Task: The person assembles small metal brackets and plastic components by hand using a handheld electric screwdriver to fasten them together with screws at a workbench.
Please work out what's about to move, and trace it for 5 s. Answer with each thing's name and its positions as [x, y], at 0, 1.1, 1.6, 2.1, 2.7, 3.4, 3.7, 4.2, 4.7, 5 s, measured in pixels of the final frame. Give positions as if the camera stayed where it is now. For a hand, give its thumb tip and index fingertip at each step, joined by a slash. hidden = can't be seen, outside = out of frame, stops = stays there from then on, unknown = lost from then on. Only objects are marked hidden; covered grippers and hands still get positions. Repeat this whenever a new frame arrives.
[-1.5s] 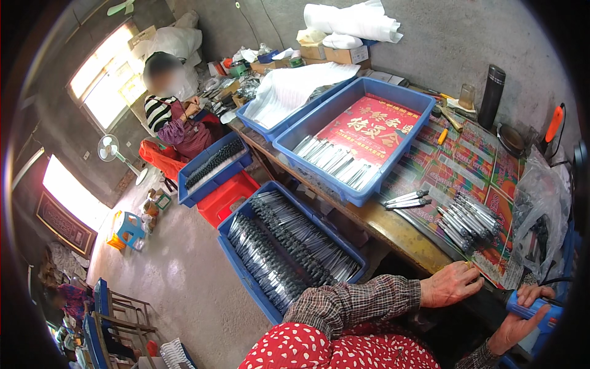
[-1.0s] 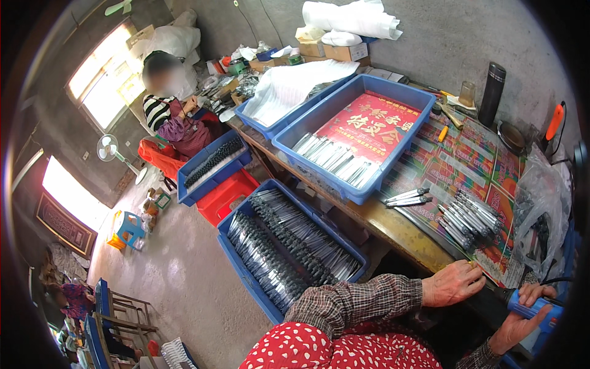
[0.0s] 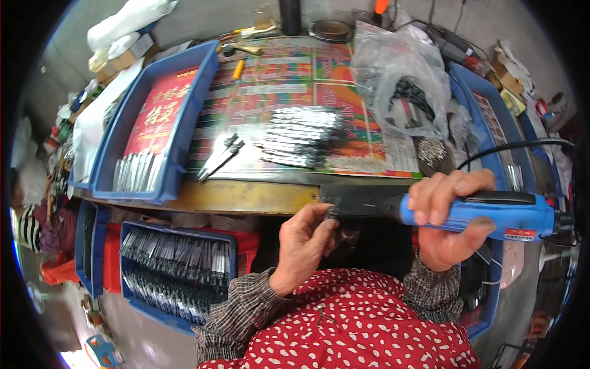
blue electric screwdriver: [475, 214] [448, 218] [441, 218] [435, 218] [428, 225] [429, 209] [438, 223] [462, 216] [465, 204] [463, 198]
metal compass with dark plastic head: [331, 216] [342, 219] [341, 219] [342, 219] [341, 219] [342, 217] [341, 219] [273, 189] [227, 148] [219, 156]
left hand: [332, 220]/[334, 210] [344, 222]/[344, 225] [344, 222]/[346, 226] [344, 224]/[346, 228] [345, 221]/[346, 225] [346, 221]/[348, 227] [345, 221]/[347, 227] [270, 194]/[267, 190] [228, 159]/[229, 153] [285, 167]/[289, 161]
right hand: [486, 236]/[463, 182] [441, 246]/[412, 194] [439, 254]/[410, 197] [410, 260]/[390, 197] [404, 273]/[389, 199] [378, 263]/[377, 185] [415, 258]/[394, 191] [437, 240]/[430, 189] [436, 219]/[433, 180] [439, 215]/[431, 175]

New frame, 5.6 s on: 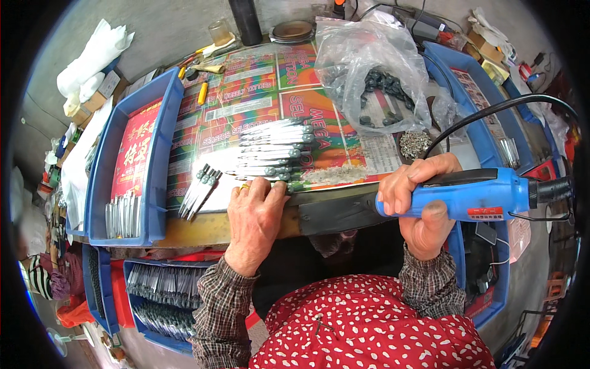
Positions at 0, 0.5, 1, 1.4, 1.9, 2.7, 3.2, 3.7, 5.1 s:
blue electric screwdriver: [454, 196] [444, 172] [442, 166] [443, 161] [452, 174] [449, 178] [436, 169] [440, 170] [450, 182]
metal compass with dark plastic head: [280, 186] [274, 186] [285, 195] [308, 201] [328, 207] hidden hidden hidden [328, 207]
left hand: [279, 199]/[279, 187] [280, 194]/[275, 182] [291, 198]/[287, 185] [309, 204]/[311, 191] [325, 210]/[330, 202] [325, 207]/[330, 193] stops
right hand: [423, 210]/[420, 170] [415, 169]/[417, 146] [413, 160]/[416, 139] [420, 154]/[419, 134] [478, 184]/[433, 150] [478, 190]/[429, 154] [417, 169]/[411, 141] [437, 174]/[418, 145] [474, 197]/[426, 160]

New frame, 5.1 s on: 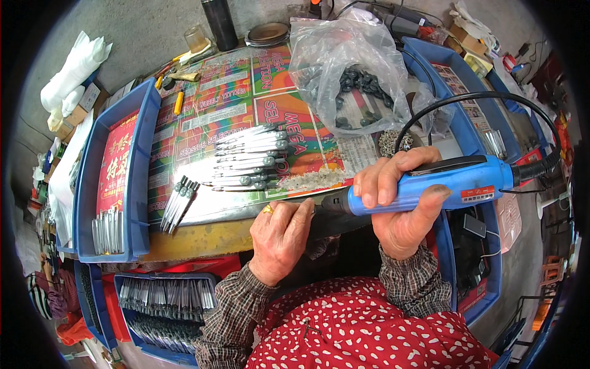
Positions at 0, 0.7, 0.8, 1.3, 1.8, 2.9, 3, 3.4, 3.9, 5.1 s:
metal compass with dark plastic head: [307, 213] [309, 212] [309, 213] [295, 216] [294, 217] hidden hidden hidden hidden hidden
right hand: [458, 200]/[405, 163] [453, 198]/[409, 157] [448, 199]/[406, 157] [459, 197]/[413, 159] [466, 199]/[412, 164] [469, 192]/[418, 162] [467, 192]/[417, 162] [465, 192]/[414, 162] [453, 190]/[414, 156] [447, 191]/[413, 159]

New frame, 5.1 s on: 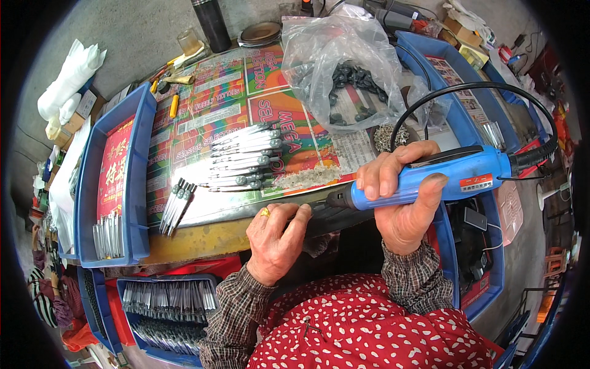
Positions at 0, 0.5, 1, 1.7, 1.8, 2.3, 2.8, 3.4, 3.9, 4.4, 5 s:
blue electric screwdriver: [431, 178] [433, 180] [441, 188] [429, 228] [423, 234] [401, 257] [394, 259] [380, 266] [380, 253] [372, 260] [362, 242]
metal compass with dark plastic head: hidden hidden [306, 214] [285, 241] [287, 245] [303, 249] [307, 238] stops
left hand: [298, 221]/[307, 206] [300, 216]/[304, 207] [301, 216]/[305, 204] [285, 245]/[287, 235] [285, 248]/[288, 239] [305, 245]/[310, 243] [310, 242]/[312, 244] stops
right hand: [442, 184]/[407, 152] [440, 185]/[408, 153] [445, 194]/[416, 158] [426, 260]/[386, 198] [414, 272]/[378, 203] [393, 302]/[358, 230] [393, 306]/[350, 236] [355, 318]/[326, 249] [350, 297]/[332, 222] [349, 308]/[326, 230] [314, 297]/[304, 230]

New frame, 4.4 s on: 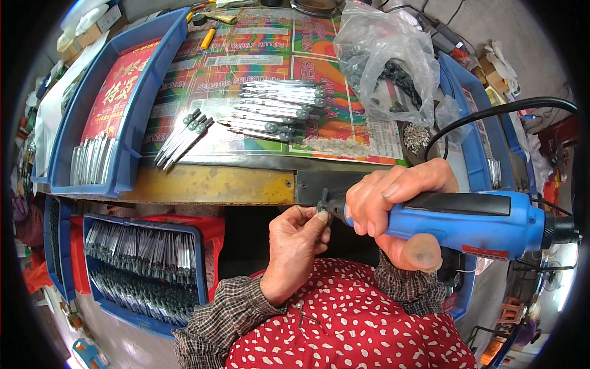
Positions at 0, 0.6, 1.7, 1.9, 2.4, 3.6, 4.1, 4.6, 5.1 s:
blue electric screwdriver: [449, 220] [446, 200] [455, 198] [455, 198] [455, 195] [436, 190] [420, 173] [416, 175] [415, 173]
metal compass with dark plastic head: [324, 208] [324, 207] [185, 126] hidden hidden hidden hidden hidden hidden
small bunch of metal compasses: [183, 139] [183, 139] [183, 139] [192, 129] [191, 126] [171, 151] [173, 300] [191, 326] [200, 326]
left hand: [325, 211]/[326, 214] [327, 211]/[327, 216] [196, 149]/[184, 132] [195, 139]/[179, 120] [204, 136]/[181, 123] [188, 152]/[182, 140] [183, 302]/[176, 291] [198, 324]/[189, 318] [205, 323]/[194, 317]
right hand: [416, 270]/[403, 187] [376, 258]/[379, 182] [432, 215]/[422, 169] [430, 212]/[422, 168] [439, 203]/[425, 165] [459, 197]/[427, 156] [463, 175]/[438, 148] [467, 166]/[439, 136] [464, 132]/[436, 122]

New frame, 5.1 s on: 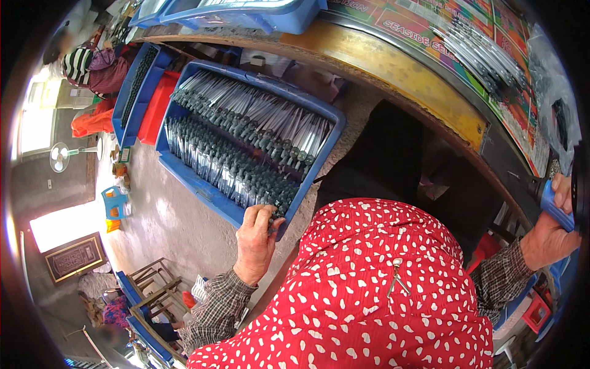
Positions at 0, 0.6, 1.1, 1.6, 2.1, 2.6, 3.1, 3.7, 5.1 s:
small bunch of metal compasses: [273, 220] [273, 212] [263, 207] [260, 203] [248, 203] [246, 197] hidden hidden hidden
left hand: [278, 219]/[272, 207] [277, 217]/[273, 203] [263, 213]/[260, 199] [260, 209]/[259, 195] [255, 201]/[252, 191] [251, 196]/[246, 184] [253, 198]/[248, 188] [301, 140]/[308, 131] [450, 66]/[469, 60]

